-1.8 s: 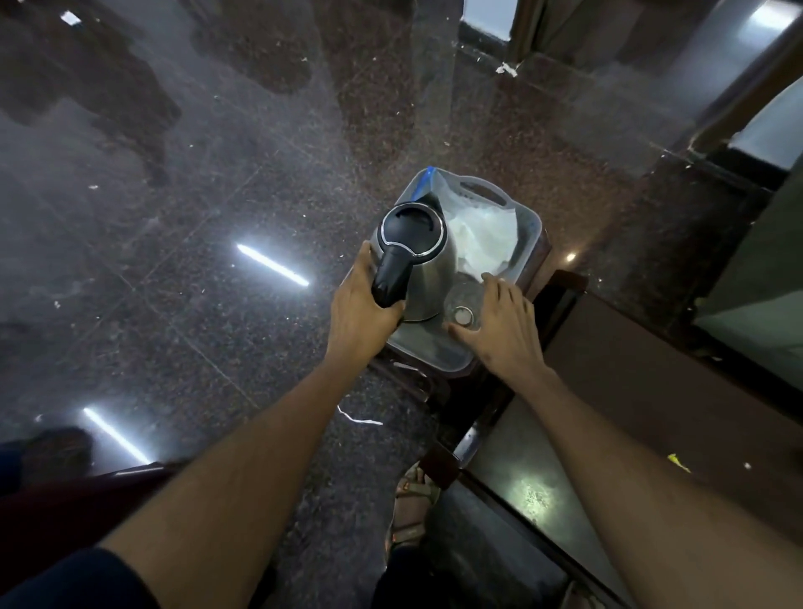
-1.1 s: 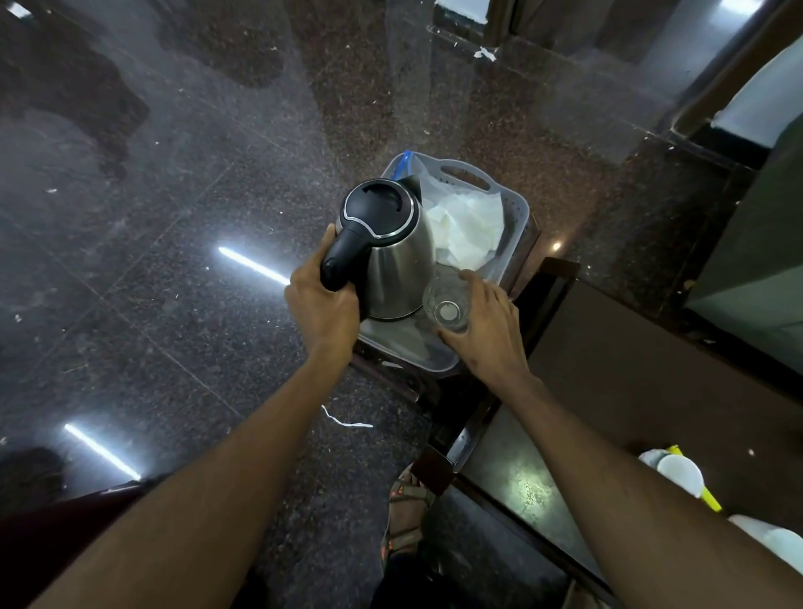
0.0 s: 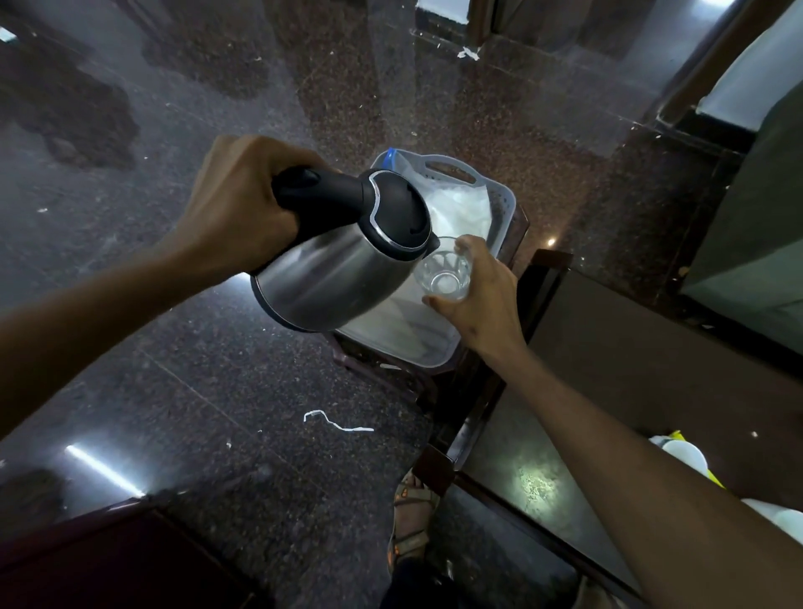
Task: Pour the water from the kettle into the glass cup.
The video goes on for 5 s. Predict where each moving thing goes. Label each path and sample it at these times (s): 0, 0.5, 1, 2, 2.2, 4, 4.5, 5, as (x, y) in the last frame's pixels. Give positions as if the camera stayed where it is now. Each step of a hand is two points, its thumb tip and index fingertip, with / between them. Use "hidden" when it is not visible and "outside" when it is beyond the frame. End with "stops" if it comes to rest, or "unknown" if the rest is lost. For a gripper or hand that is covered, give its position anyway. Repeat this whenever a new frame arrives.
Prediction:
steel kettle with black handle: (345, 251) (330, 251) (323, 258) (322, 264) (319, 263) hidden hidden hidden
clear drinking glass: (444, 271) (432, 275) (426, 285) (423, 294) (422, 294) hidden hidden hidden
left hand: (319, 195)/(343, 175) (305, 199)/(344, 185) (316, 204)/(349, 198) (352, 215)/(359, 213) (347, 216)/(357, 214) unknown
right hand: (421, 299)/(459, 246) (409, 304)/(443, 246) (405, 315)/(435, 257) (397, 321)/(428, 265) (396, 321)/(427, 267) unknown

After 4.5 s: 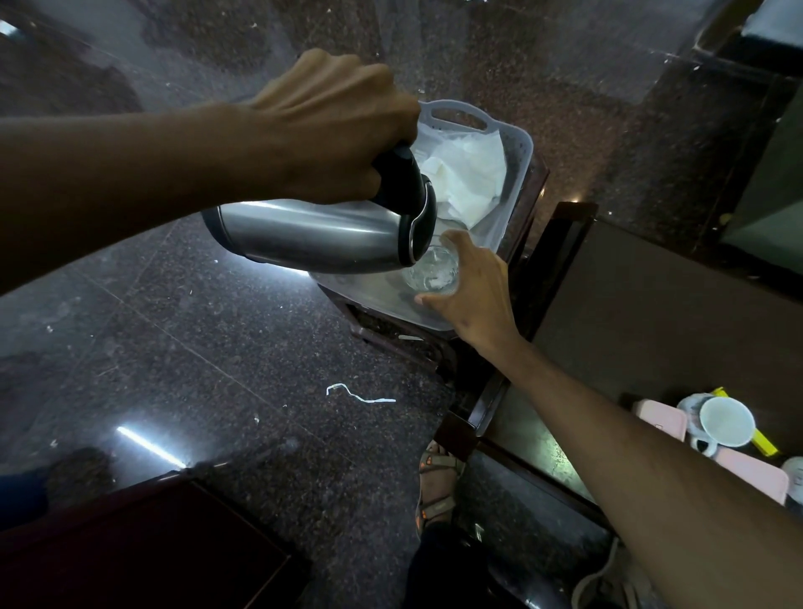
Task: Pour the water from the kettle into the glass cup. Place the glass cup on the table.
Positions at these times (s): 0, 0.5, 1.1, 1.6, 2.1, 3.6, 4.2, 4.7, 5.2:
steel kettle with black handle: hidden hidden (312, 207) (338, 196) (359, 188) (366, 235) stops
clear drinking glass: hidden hidden (434, 244) (462, 229) (480, 242) (557, 252) (752, 298) outside outside

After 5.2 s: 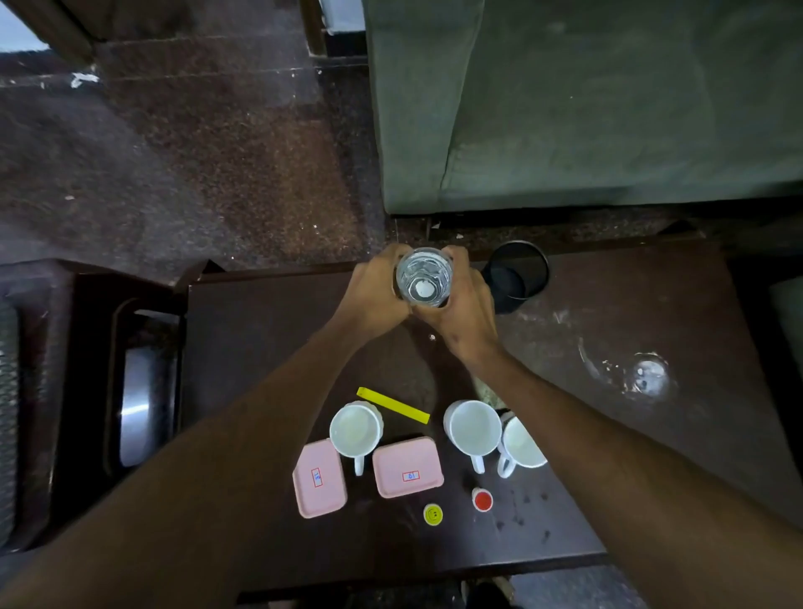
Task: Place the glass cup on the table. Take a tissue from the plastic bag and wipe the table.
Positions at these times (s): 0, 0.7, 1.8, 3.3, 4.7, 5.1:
left hand: (421, 305)/(413, 264) (419, 309)/(416, 266) (404, 332)/(403, 272) outside outside outside
right hand: (402, 304)/(438, 260) (415, 307)/(447, 260) (432, 342)/(472, 273) outside outside outside

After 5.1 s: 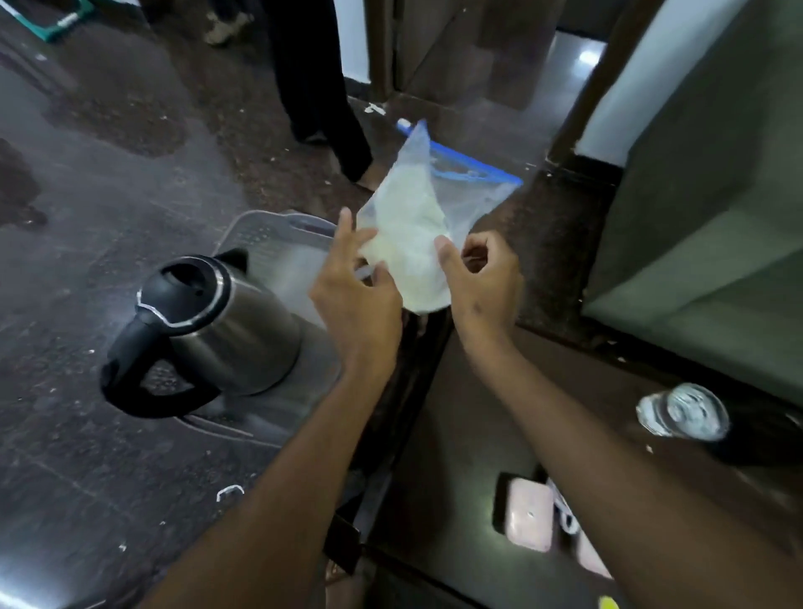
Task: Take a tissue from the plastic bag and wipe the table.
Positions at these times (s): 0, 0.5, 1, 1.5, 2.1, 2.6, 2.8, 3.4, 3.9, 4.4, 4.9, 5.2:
clear zip bag with blue seal: (424, 216) (483, 359) (526, 406) (519, 403) (506, 392) (507, 391) (509, 391) (509, 390) (506, 387) (497, 387) (507, 389) (507, 389)
white tissue: hidden hidden hidden hidden hidden hidden hidden (530, 389) (527, 390) (619, 424) (733, 438) (794, 467)
left hand: (377, 263)/(352, 215) (438, 345)/(455, 307) (486, 373)/(502, 346) (456, 373)/(439, 391) (451, 412)/(455, 416) (447, 381)/(452, 373) (441, 381)/(456, 373) (446, 376)/(460, 371) (443, 375)/(455, 368) (441, 376)/(449, 374) (716, 427)/(708, 396) (737, 450)/(724, 438)
right hand: (441, 240)/(455, 253) (579, 361)/(583, 360) (598, 429)/(592, 424) (584, 413)/(600, 423) (566, 428)/(569, 436) (581, 418)/(570, 405) (567, 423)/(565, 407) (563, 390)/(551, 386) (561, 381)/(553, 379) (626, 417)/(631, 413) (730, 428)/(732, 418) (797, 458)/(795, 444)

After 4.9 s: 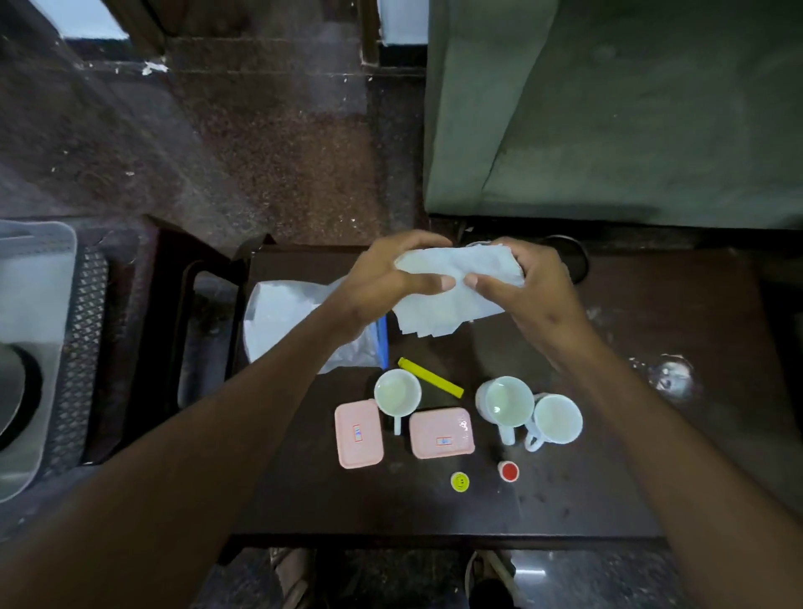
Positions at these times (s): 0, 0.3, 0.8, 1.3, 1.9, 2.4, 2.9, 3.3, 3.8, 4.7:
white tissue: (452, 286) (504, 290) (623, 251) (593, 265) (572, 263) (580, 268) (574, 246) (571, 261) (578, 257) (578, 257)
left hand: (449, 281)/(449, 252) (488, 294)/(481, 287) (618, 284)/(609, 280) (545, 269)/(557, 241) (558, 266)/(560, 254) (577, 261)/(564, 257) (562, 244)/(556, 249) (552, 273)/(561, 254) (281, 344)/(269, 307) (285, 356)/(263, 307)
right hand: (469, 276)/(471, 264) (528, 280)/(531, 265) (634, 271)/(642, 272) (624, 263)/(629, 261) (598, 249)/(581, 238) (586, 252)/(574, 245) (583, 251)/(579, 232) (588, 261)/(580, 239) (417, 316)/(404, 279) (362, 332)/(371, 283)

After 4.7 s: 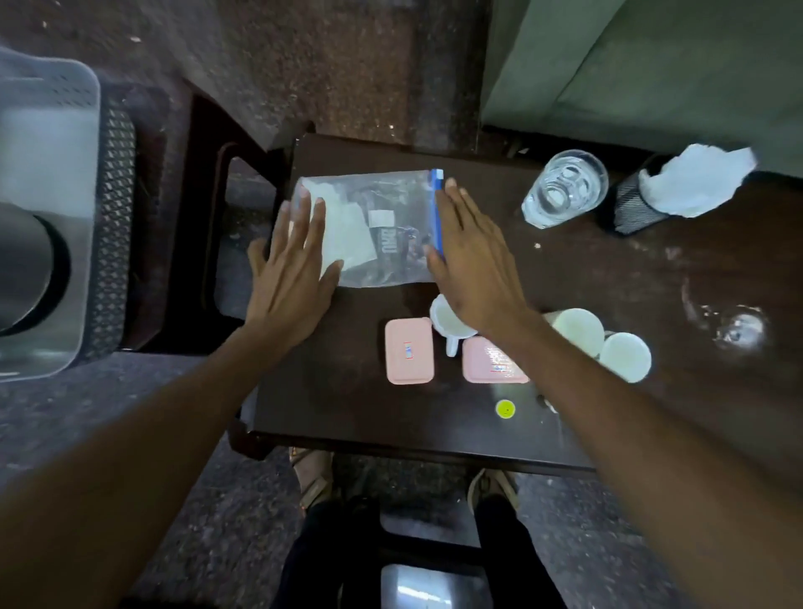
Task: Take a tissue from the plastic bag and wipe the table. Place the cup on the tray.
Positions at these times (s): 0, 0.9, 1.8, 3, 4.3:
white mug with greenish inside: (576, 333) (576, 333) (589, 311) outside outside
white mug: (624, 357) (624, 357) (656, 335) outside outside
left hand: (335, 262)/(315, 203) (558, 378)/(583, 302) (570, 341)/(581, 287) (2, 158)/outside outside
right hand: (429, 242)/(445, 186) (605, 410)/(653, 353) (615, 360)/(659, 316) (63, 200)/(66, 105) outside

